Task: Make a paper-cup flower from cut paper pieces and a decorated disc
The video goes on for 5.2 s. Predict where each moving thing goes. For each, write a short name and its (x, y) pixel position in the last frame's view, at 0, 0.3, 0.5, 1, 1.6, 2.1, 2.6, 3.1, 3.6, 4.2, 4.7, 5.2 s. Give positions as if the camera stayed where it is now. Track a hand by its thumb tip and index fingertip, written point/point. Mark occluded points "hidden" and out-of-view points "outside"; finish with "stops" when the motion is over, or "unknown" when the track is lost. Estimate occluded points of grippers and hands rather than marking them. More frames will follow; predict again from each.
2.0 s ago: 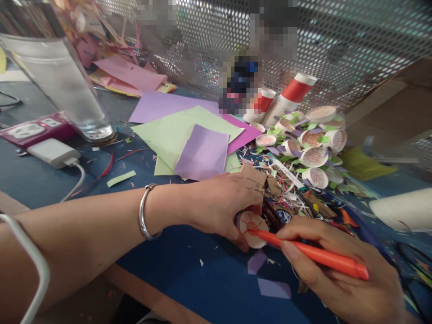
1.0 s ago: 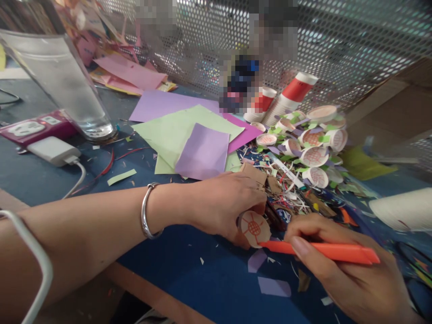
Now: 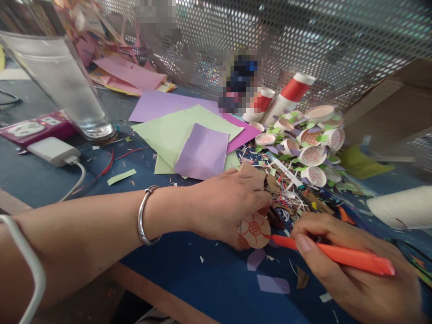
orange marker pen: (329, 254) (334, 263) (336, 269) (340, 299) (331, 294) (343, 295) (333, 283) (326, 283) (331, 287) (326, 282) (324, 276) (320, 273)
white paper disc with orange pattern: (255, 229) (257, 233) (260, 236) (261, 238) (262, 238) (262, 239) (261, 235) (259, 234) (260, 235) stops
left hand: (247, 242)/(261, 218) (248, 244)/(266, 221) (249, 242)/(271, 227) (244, 245)/(272, 232) (245, 245)/(272, 235) (245, 244)/(271, 235) (247, 247)/(267, 229) (246, 245)/(265, 229) (247, 247)/(266, 231) (246, 246)/(267, 231) (247, 247)/(267, 233) (247, 245)/(267, 235)
right hand: (298, 232)/(295, 243) (301, 239)/(299, 251) (302, 244)/(301, 257) (300, 263)/(297, 274) (294, 261)/(296, 278) (304, 261)/(300, 274) (297, 256)/(293, 264) (292, 257)/(287, 266) (295, 257)/(289, 265) (294, 256)/(290, 266) (291, 252)/(282, 253) (287, 252)/(280, 249)

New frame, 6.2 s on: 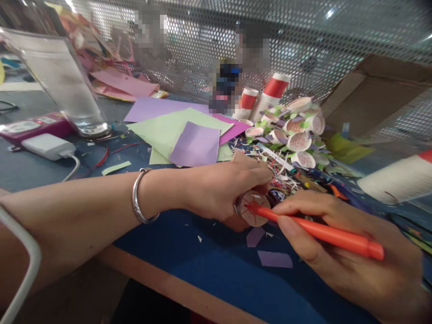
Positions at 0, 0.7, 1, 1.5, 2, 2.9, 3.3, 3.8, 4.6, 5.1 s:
orange marker pen: (316, 231) (315, 220) (312, 218) (315, 221) (315, 222) (320, 220) (322, 222) (317, 218) (321, 216) (325, 220)
left hand: (242, 219)/(261, 202) (243, 220)/(259, 203) (243, 220)/(259, 203) (242, 221)/(260, 202) (244, 221)/(261, 203) (243, 222)/(261, 202) (242, 222)/(261, 203) (244, 222)/(262, 203) (245, 221)/(269, 194) (244, 220)/(265, 199)
right hand: (282, 217)/(276, 216) (285, 205)/(279, 207) (284, 206)/(278, 204) (286, 208)/(281, 209) (284, 209)/(276, 206) (289, 207)/(284, 206) (290, 208)/(285, 209) (288, 207)/(282, 206) (290, 202)/(286, 201) (295, 203)/(290, 204)

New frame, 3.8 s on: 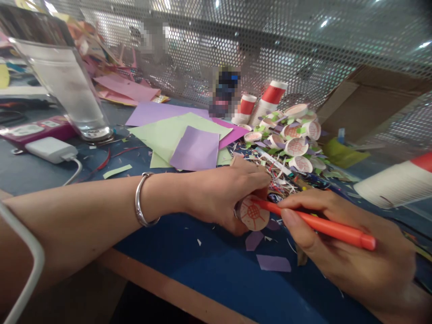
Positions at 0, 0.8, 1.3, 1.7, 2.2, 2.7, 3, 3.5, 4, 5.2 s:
orange marker pen: (313, 221) (317, 220) (321, 223) (323, 226) (323, 228) (322, 226) (322, 225) (323, 229) (329, 233) hidden
white paper disc with orange pattern: (254, 213) (254, 211) (254, 210) (254, 211) (254, 211) (255, 211) (254, 212) (256, 212) (255, 209) (257, 202)
left hand: (243, 225)/(260, 207) (244, 225)/(267, 198) (243, 224)/(263, 203) (242, 224)/(262, 204) (244, 225)/(264, 206) (243, 225)/(264, 206) (243, 225)/(265, 207) (245, 227)/(269, 198) (246, 224)/(265, 205) (247, 218)/(269, 194)
right hand: (285, 211)/(280, 209) (287, 206)/(284, 205) (292, 207)/(287, 208) (292, 211)/(288, 211) (291, 211)/(286, 213) (294, 209)/(288, 211) (294, 211)/(288, 209) (294, 213)/(291, 214) (300, 215)/(294, 216) unknown

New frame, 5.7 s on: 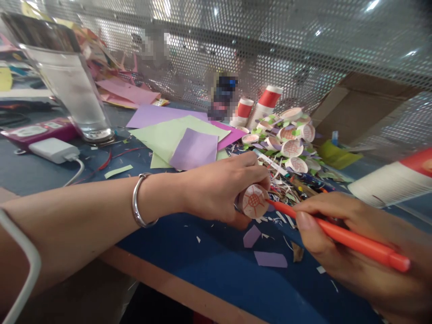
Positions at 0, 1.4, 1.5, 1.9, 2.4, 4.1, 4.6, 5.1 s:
orange marker pen: (336, 234) (349, 242) (348, 244) (347, 250) (351, 252) (356, 267) (351, 276) hidden
white paper disc with orange pattern: (255, 201) (257, 205) (256, 203) (258, 198) (260, 198) (263, 204) (267, 205) (270, 208)
left hand: (244, 217)/(267, 194) (245, 220)/(270, 199) (245, 219)/(269, 197) (247, 215)/(272, 192) (247, 212)/(277, 191) (250, 219)/(280, 198) (255, 224)/(287, 198) (259, 223)/(290, 204)
right hand: (294, 214)/(289, 214) (306, 219)/(300, 220) unknown

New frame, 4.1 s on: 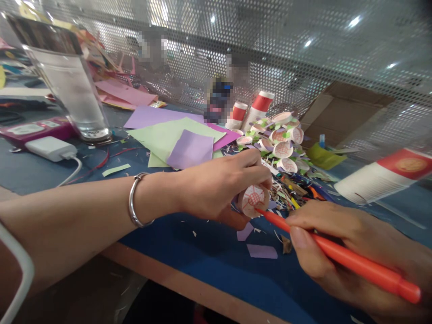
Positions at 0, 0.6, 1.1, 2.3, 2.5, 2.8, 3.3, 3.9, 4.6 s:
orange marker pen: (335, 252) (328, 258) hidden (340, 192) (307, 193) (294, 191) (271, 203) (266, 204) (266, 204)
white paper disc with orange pattern: (255, 200) (258, 201) (262, 203) (245, 193) (243, 189) (231, 195) stops
large light green paper sheet: (170, 140) (170, 140) (170, 140) (170, 140) (170, 140) (170, 140) (170, 140) (170, 140) (180, 132)
left hand: (243, 213)/(270, 193) (248, 217)/(276, 193) (251, 216)/(279, 198) (231, 202)/(266, 180) (229, 200)/(264, 177) (222, 200)/(259, 176) (227, 152)/(236, 157) (209, 127)/(216, 127) (178, 126)/(169, 124)
right hand: (290, 223)/(287, 225) (296, 231)/(288, 236) unknown

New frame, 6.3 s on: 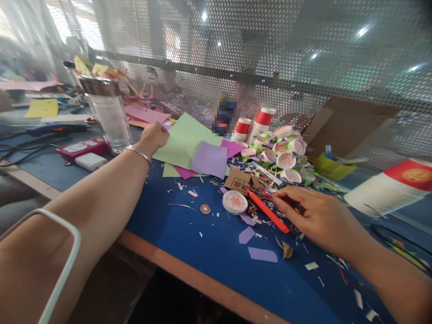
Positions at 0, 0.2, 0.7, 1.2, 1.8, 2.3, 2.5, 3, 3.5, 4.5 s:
large light green paper sheet: (185, 142) (184, 122) (178, 57) (265, 140) (288, 260) (266, 311) (297, 252) (272, 228) (274, 230) (278, 228)
left hand: (172, 129)/(167, 125) (161, 115)/(162, 109) (134, 76)/(134, 76) (211, 127)/(208, 127) (237, 153)/(226, 148) (246, 179)/(240, 172) (267, 133)/(268, 119) outside/(287, 316) (249, 279)/(240, 296) (239, 257)/(228, 270)
right hand: (276, 199)/(275, 202) (275, 200)/(273, 203) (275, 199)/(272, 200) (304, 209)/(324, 190) unknown

